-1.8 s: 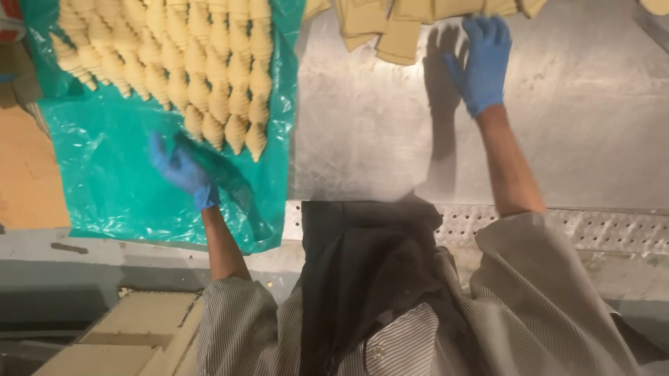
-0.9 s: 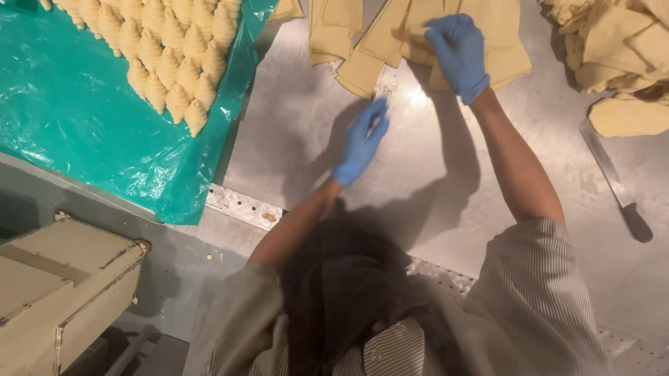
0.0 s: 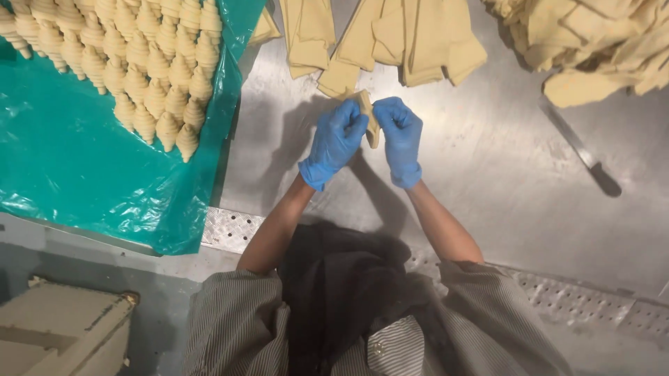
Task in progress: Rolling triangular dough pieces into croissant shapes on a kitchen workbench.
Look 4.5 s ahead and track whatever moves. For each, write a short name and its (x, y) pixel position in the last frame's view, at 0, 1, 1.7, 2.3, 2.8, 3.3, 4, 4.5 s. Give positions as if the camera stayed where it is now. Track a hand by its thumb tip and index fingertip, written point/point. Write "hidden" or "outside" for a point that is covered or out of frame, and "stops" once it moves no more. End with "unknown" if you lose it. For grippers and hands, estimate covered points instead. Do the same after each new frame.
triangular croissant dough piece: (365, 113) (318, 157) (318, 148) (290, 157) (333, 167) (346, 186) (341, 185) (346, 169)
flat dough scrap: (371, 121) (321, 150) (360, 126) hidden hidden hidden hidden hidden
left hand: (365, 116)/(352, 120) (301, 163)/(300, 159) (291, 156)/(300, 149) (278, 163)/(275, 152) (325, 180)/(324, 166) (329, 214)/(331, 212) (352, 247)/(345, 210) (353, 244)/(348, 210)
right hand: (379, 113)/(375, 113) (324, 163)/(325, 161) (381, 124)/(376, 116) unknown

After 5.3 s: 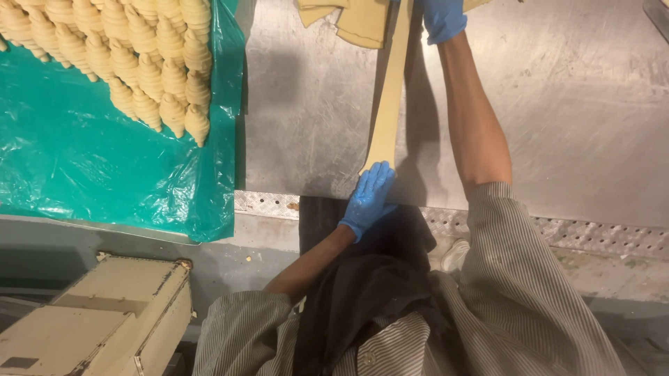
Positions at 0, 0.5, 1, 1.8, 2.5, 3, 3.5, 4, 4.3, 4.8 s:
triangular croissant dough piece: (390, 94) (390, 93) (388, 106) (388, 106) (382, 107) (385, 104) (382, 106) (382, 109) stops
left hand: (396, 204)/(391, 169) (401, 206)/(394, 168) (376, 182)/(357, 142) (376, 195)/(363, 155) (377, 200)/(380, 158) (382, 196)/(380, 148) (380, 167)/(378, 142) (374, 158)/(378, 146) (373, 152)/(376, 137) (371, 142)/(371, 132)

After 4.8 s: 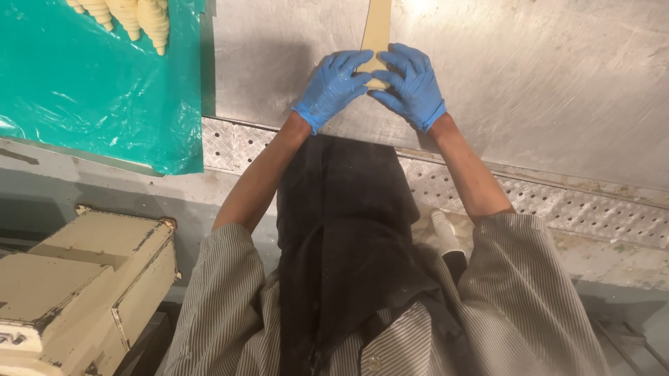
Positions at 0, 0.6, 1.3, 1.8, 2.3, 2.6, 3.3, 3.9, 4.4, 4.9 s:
triangular croissant dough piece: (375, 57) (378, 52) (381, 46) (401, 72) (411, 110) (412, 115) (425, 135) (431, 143) stops
left hand: (366, 91)/(366, 79) (370, 77)/(371, 63) (386, 61)/(393, 27) (386, 86)/(401, 61) (397, 124)/(413, 110) (408, 152)/(419, 121) (419, 174)/(434, 146) (420, 175)/(441, 148) (425, 181)/(443, 155) (422, 170)/(442, 145)
right hand: (372, 95)/(377, 77) (374, 81)/(380, 58) (383, 72)/(410, 14) (397, 96)/(407, 81) (418, 146)/(436, 127) (416, 150)/(433, 129) (432, 166)/(450, 160) (439, 173)/(462, 167) (433, 190)/(450, 164) (446, 182)/(467, 173)

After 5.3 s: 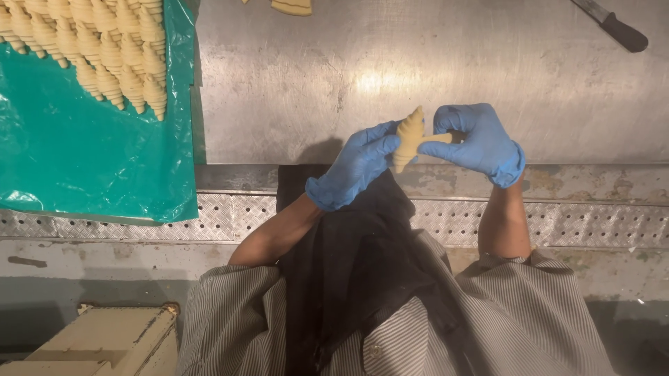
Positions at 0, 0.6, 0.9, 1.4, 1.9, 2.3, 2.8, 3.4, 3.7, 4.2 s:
triangular croissant dough piece: (410, 138) (409, 136) (408, 136) (411, 140) (408, 139) (409, 139) (403, 133) (266, 107) (75, 82) (94, 71)
left hand: (396, 141)/(412, 126) (396, 143)/(412, 125) (394, 141)/(409, 123) (399, 149)/(414, 126) (397, 148)/(412, 129) (396, 146)/(412, 127) (389, 141)/(401, 121) (249, 120)/(254, 102) (83, 86)/(72, 75) (95, 83)/(81, 64)
right hand: (421, 151)/(441, 140) (420, 144)/(438, 140) (419, 145)/(439, 141) (422, 150)/(442, 151) (417, 154)/(433, 152) (420, 151)/(430, 149) (413, 141)/(424, 141) (266, 98)/(258, 78) (258, 75)/(255, 57) (298, 52)/(301, 37)

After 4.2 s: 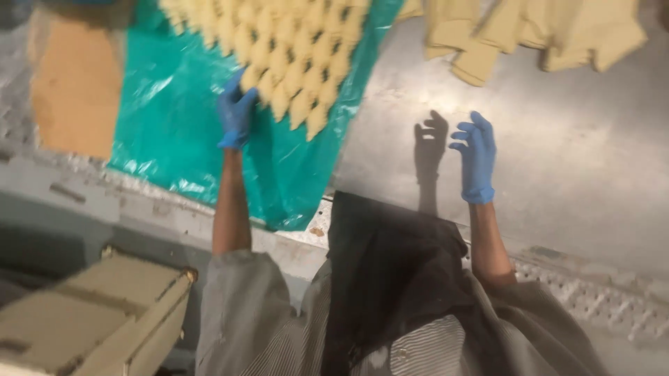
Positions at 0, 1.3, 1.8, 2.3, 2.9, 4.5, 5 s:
triangular croissant dough piece: (251, 77) (278, 96) stops
triangular croissant dough piece: hidden (559, 27) (574, 29) (491, 179) (474, 200) (480, 158) (482, 152)
left hand: (254, 91)/(245, 70) (539, 32)/(544, 3) (561, 23)/(568, 32) (493, 190)/(495, 181) (445, 233)/(446, 226) (471, 227)/(479, 205) (480, 226)/(488, 200)
right hand: (473, 128)/(474, 113) (550, 41)/(577, 33) (621, 23)/(642, 7) (523, 178)/(498, 172) (486, 184)/(474, 182) unknown

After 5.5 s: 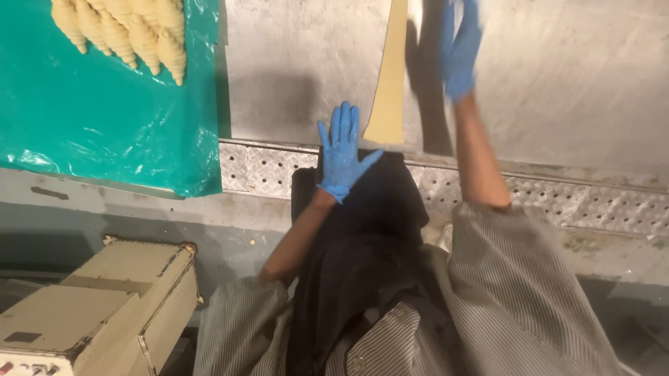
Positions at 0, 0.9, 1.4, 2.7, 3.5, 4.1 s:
left hand: (384, 149)/(350, 108) (375, 162)/(360, 120) (369, 172)/(377, 140) (377, 158)/(380, 125) (376, 129)/(386, 118) (377, 131)/(381, 119)
right hand: (406, 24)/outside (379, 155)/(405, 117) (373, 169)/(382, 140) (380, 156)/(384, 127) (388, 131)/(391, 122) (386, 132)/(394, 123)

